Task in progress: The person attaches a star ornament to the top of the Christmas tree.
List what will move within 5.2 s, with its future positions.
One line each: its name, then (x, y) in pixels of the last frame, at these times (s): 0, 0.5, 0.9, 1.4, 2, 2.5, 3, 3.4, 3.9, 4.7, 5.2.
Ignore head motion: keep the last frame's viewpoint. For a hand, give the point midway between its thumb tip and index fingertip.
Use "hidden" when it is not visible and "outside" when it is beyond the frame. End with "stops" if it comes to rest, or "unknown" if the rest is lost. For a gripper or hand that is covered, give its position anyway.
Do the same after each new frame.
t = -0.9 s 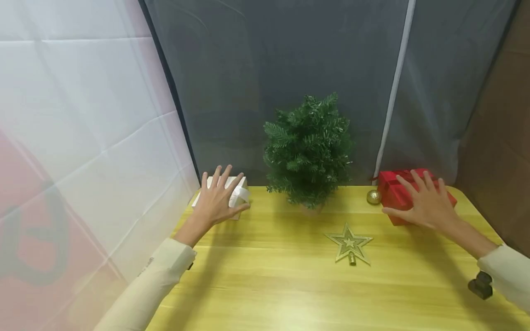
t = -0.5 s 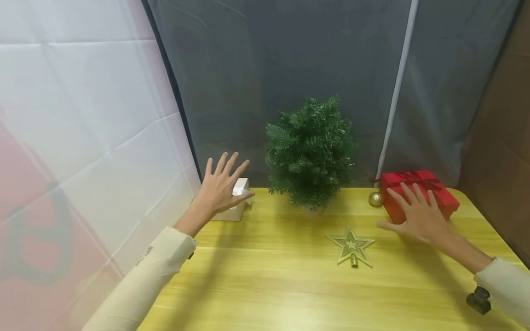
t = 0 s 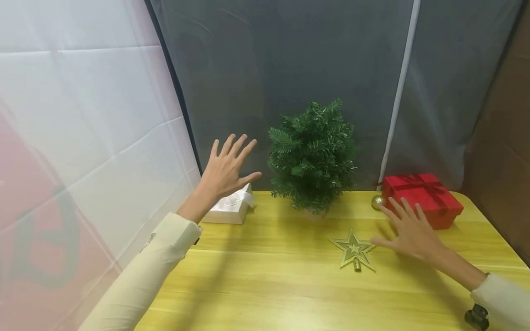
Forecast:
gold star tree topper: (354, 249) (354, 249) (354, 249) (354, 249) (357, 248) (361, 243) (373, 225) (383, 208) (394, 181) (401, 143) (394, 127)
right hand: (362, 219) (355, 233) (352, 240) (350, 249) (352, 249) (360, 238) (374, 222) (386, 208) (397, 180) (404, 140) (396, 122)

